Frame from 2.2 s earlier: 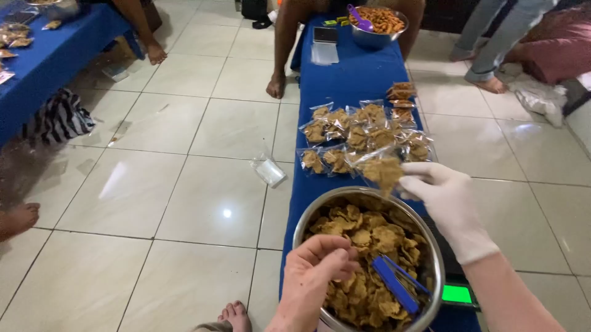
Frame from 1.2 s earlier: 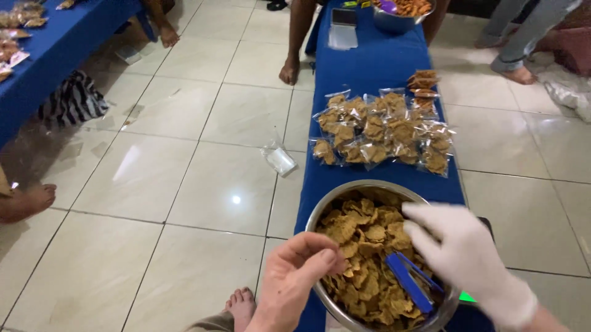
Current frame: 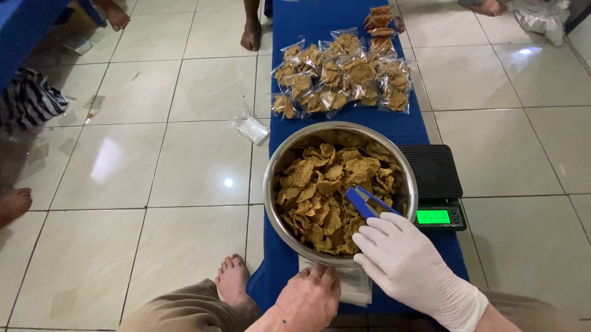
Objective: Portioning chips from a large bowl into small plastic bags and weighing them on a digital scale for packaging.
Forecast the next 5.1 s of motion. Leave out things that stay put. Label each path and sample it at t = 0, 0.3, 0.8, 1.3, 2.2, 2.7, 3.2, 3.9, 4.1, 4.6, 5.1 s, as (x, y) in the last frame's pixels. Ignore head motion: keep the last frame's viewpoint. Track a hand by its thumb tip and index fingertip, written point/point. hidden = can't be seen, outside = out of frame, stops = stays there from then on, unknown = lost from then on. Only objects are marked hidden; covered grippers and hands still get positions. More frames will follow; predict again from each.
small clear plastic bag: (342, 284) (343, 284) (345, 270) (345, 253) (327, 255) (324, 254) (305, 230) (316, 222) (317, 219) (323, 224) (323, 222)
left hand: (334, 294)/(330, 280) (330, 287)/(328, 281) (327, 278)/(328, 275) (322, 258)/(323, 263) (339, 267)/(333, 269) (322, 254)/(320, 259) (306, 214)/(303, 222) (308, 203)/(303, 216) (309, 200)/(308, 210) (312, 209)/(313, 213) (312, 208)/(312, 213)
right hand: (359, 259)/(356, 237) (360, 259)/(356, 240) (356, 292)/(346, 251) (375, 250)/(369, 241) (347, 275)/(347, 273) (349, 249)/(344, 249) (354, 180)/(367, 170) (348, 202)/(334, 189) (344, 201)/(337, 184) stops

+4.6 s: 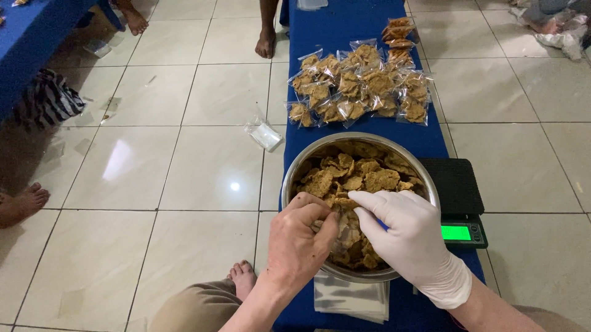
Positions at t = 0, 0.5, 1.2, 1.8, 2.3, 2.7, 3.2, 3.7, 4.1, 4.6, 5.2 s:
small clear plastic bag: (342, 233) (341, 231) (342, 233) (346, 243) (340, 238) (331, 242) (305, 225) (313, 216) (337, 229) (346, 237) (345, 241)
round golden chip: (345, 206) (346, 206) (347, 211) (351, 222) (335, 214) (329, 223) (293, 201) (306, 208) (335, 229) hidden hidden
large flat golden chip: hidden hidden hidden hidden hidden hidden hidden hidden (384, 187) (358, 222) (351, 232)
left hand: (331, 218)/(332, 222) (331, 217)/(330, 222) (340, 220)/(338, 223) (347, 233)/(345, 204) (341, 223)/(333, 196) (345, 236)/(347, 227) (306, 205)/(303, 204) (319, 223)/(320, 195) (340, 240)/(342, 211) (349, 250)/(358, 227) (346, 262)/(354, 221)
right hand: (365, 210)/(354, 192) (363, 213)/(353, 192) (363, 216)/(351, 198) (369, 225)/(352, 205) (356, 227)/(344, 214) (355, 231)/(347, 232) (349, 224)/(346, 220) (351, 225)/(343, 222) (399, 186)/(392, 171) (373, 217)/(359, 207) (370, 226)/(357, 211)

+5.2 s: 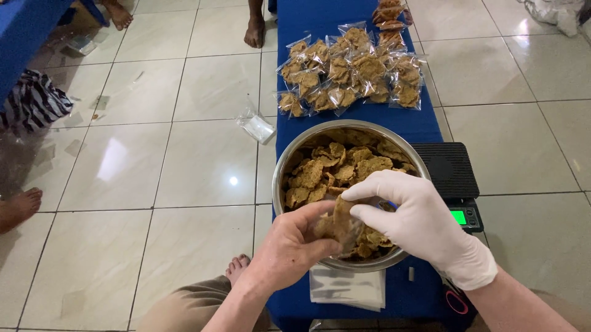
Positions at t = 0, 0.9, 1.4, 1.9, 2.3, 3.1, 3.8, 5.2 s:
small clear plastic bag: (336, 229) (311, 195) (300, 191) (325, 207) (340, 211) (336, 229) (338, 233) (341, 216)
large flat golden chip: (342, 219) (311, 191) (298, 189) hidden hidden hidden hidden hidden
golden chip: hidden hidden hidden (372, 192) (351, 205) hidden hidden hidden
left hand: (338, 250)/(345, 208) (307, 212)/(306, 186) (300, 210)/(295, 181) (321, 220)/(326, 198) (332, 227)/(339, 204) (340, 242)/(344, 208) (350, 251)/(354, 226) (337, 241)/(339, 218)
right hand: (360, 213)/(347, 198) (373, 198)/(362, 185) (342, 226)/(346, 216) (390, 200)/(385, 180) (367, 211)/(356, 192) (358, 232)/(344, 212) (362, 228)/(350, 217) (365, 218)/(359, 209)

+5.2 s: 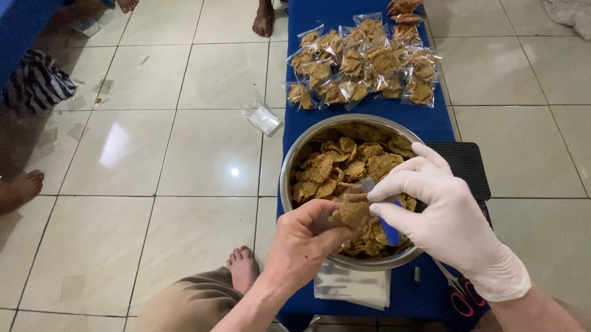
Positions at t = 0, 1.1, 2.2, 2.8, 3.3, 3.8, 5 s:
small clear plastic bag: (354, 210) (347, 216) (316, 195) (285, 182) (283, 181) (290, 180) (288, 179)
left hand: (348, 235)/(351, 212) (351, 234)/(349, 206) (321, 206)/(319, 183) (279, 182)/(280, 156) (281, 183)/(275, 156) (289, 187)/(283, 157) (289, 186)/(282, 155)
right hand: (379, 213)/(374, 203) (368, 221)/(358, 212) (409, 176)/(396, 163) (354, 201)/(362, 200) (321, 205)/(329, 203) (356, 192)/(347, 195) (350, 210)/(358, 215)

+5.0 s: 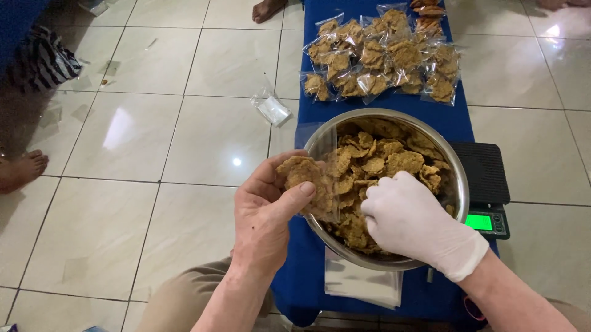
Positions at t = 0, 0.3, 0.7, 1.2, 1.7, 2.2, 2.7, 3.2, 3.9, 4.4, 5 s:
small clear plastic bag: (309, 179) (310, 179) (325, 185) (360, 218) (373, 236) (366, 230) (372, 232) (375, 237) (376, 230) (384, 237) (509, 162)
left hand: (312, 187)/(303, 153) (313, 186)/(304, 153) (331, 208)/(324, 167) (363, 246)/(373, 207) (367, 256)/(382, 219) (366, 253)/(378, 217) (376, 255)/(382, 225) (379, 264)/(386, 236) (379, 252)/(382, 224) (388, 257)/(392, 229) (349, 215)/(350, 193)
right hand: (365, 211)/(373, 217) (344, 208)/(345, 209) (351, 194)/(354, 200) (429, 197)/(417, 194) (429, 240)/(403, 249) (415, 241)/(401, 238) (418, 238)/(411, 242) (430, 244)/(406, 247) (421, 247)/(403, 229) (417, 233)/(399, 221) (558, 167)/(556, 156)

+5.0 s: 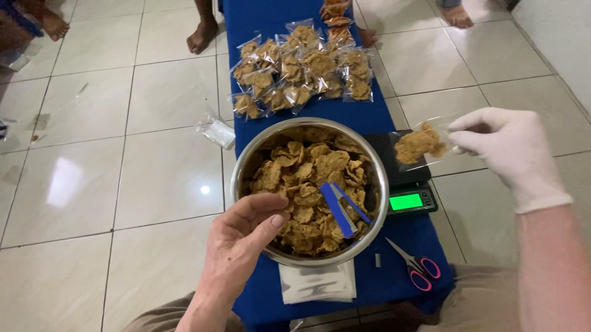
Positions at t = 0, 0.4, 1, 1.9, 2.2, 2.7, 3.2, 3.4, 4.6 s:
small clear plastic bag: (420, 144) (406, 155) (408, 156) (408, 156) (408, 156) (437, 141) (327, 261) (317, 258) (275, 216)
left hand: (280, 221)/(281, 200) (282, 223)/(284, 204) (277, 226)/(276, 204) (276, 226)/(277, 204) (279, 226)/(279, 206) (282, 228)/(282, 205) (333, 299)/(326, 219) (325, 277)/(331, 255) (277, 234)/(272, 206)
right hand: (455, 142)/(452, 132) (443, 157)/(434, 147) (475, 157)/(473, 158) (443, 136)/(450, 146) (435, 145)/(439, 151) (457, 131)/(455, 129) (354, 258)/(355, 256) (360, 240)/(348, 224) (337, 204)/(334, 202)

